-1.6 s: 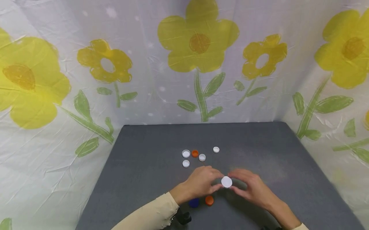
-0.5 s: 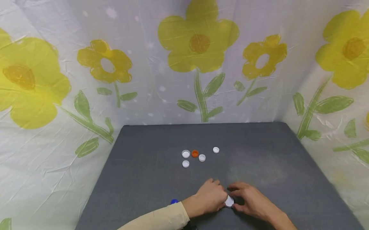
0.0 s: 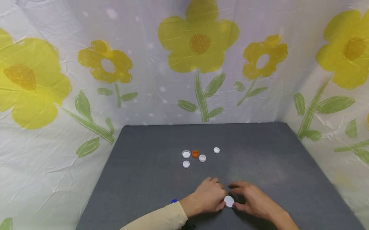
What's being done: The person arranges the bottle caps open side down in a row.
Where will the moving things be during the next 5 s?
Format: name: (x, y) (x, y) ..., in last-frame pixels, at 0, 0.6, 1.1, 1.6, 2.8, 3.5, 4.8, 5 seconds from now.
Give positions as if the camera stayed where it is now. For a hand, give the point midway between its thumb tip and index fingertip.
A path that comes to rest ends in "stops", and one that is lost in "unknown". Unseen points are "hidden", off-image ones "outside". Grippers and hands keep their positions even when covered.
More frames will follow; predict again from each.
left hand: (219, 199) (205, 178) (189, 169) (177, 162) (178, 166) (180, 165) (183, 167) (184, 169)
right hand: (227, 197) (220, 176) (208, 168) (195, 163) (185, 164) (186, 164) (188, 168) (188, 171)

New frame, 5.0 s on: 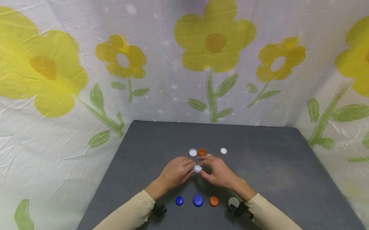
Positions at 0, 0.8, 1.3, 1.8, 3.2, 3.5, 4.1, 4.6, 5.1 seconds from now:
white bottle cap with green logo: (198, 169) (195, 167) (195, 167) (187, 168) (181, 182) stops
left hand: (192, 168) (190, 169) (188, 166) (182, 169) (174, 183) (175, 174) (181, 155) (184, 151) (186, 154)
right hand: (195, 169) (195, 167) (193, 167) (185, 169) (179, 182) (184, 172) (193, 154) stops

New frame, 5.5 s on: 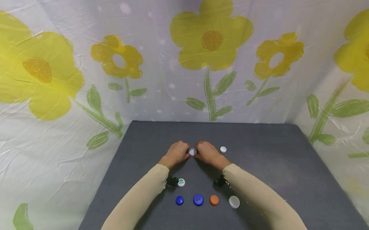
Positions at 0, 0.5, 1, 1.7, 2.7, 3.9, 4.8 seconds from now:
translucent white bottle cap: (193, 151) (193, 150) (194, 152) (196, 162) (198, 165) (198, 163) (196, 173)
left hand: (186, 153) (186, 152) (188, 153) (190, 163) (191, 165) (191, 163) (190, 174)
right hand: (193, 154) (193, 151) (193, 152) (195, 162) (196, 163) (197, 163) (195, 173)

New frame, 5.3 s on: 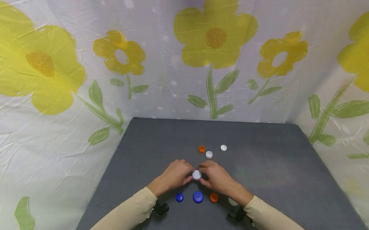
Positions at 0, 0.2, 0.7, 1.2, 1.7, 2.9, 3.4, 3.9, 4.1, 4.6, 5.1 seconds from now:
orange bottle cap: (202, 149) (202, 149) (202, 149) (202, 149) (202, 149) (202, 149) (202, 149) (202, 149) (202, 148) (204, 150) (206, 157)
left hand: (190, 175) (190, 177) (189, 178) (188, 171) (191, 154) (194, 149) (196, 150) (196, 149) (196, 148) (198, 150) (200, 158)
right hand: (195, 175) (196, 177) (196, 179) (198, 169) (201, 154) (201, 150) (201, 152) (201, 150) (201, 149) (202, 151) (204, 157)

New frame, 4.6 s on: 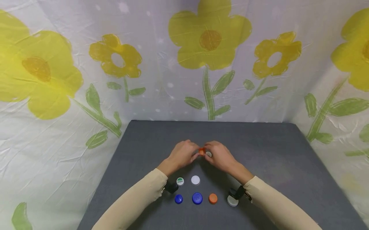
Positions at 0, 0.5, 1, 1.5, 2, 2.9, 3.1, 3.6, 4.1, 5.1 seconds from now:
orange bottle cap: (202, 151) (204, 158) (204, 163) (204, 166) (204, 165) (208, 164) (209, 166) (211, 172) (211, 180) (210, 182)
left hand: (196, 152) (198, 159) (198, 163) (199, 166) (199, 166) (202, 165) (204, 166) (206, 173) (205, 180) (200, 175)
right hand: (200, 152) (201, 158) (201, 163) (201, 165) (204, 162) (207, 164) (207, 166) (209, 172) (210, 178) (210, 174)

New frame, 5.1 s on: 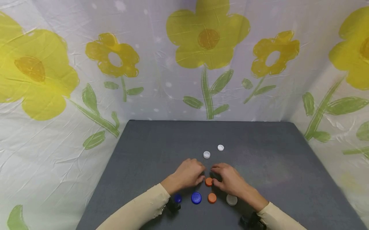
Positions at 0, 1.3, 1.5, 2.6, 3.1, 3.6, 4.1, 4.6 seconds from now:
small white bottle cap: (206, 155) (206, 155) (207, 154) (207, 155) (206, 156) (207, 159) (209, 161) (209, 165)
left hand: (199, 175) (198, 154) (198, 154) (199, 155) (200, 156) (200, 160) (202, 162) (204, 165)
right hand: (209, 174) (207, 154) (206, 154) (205, 155) (204, 156) (205, 159) (207, 161) (207, 165)

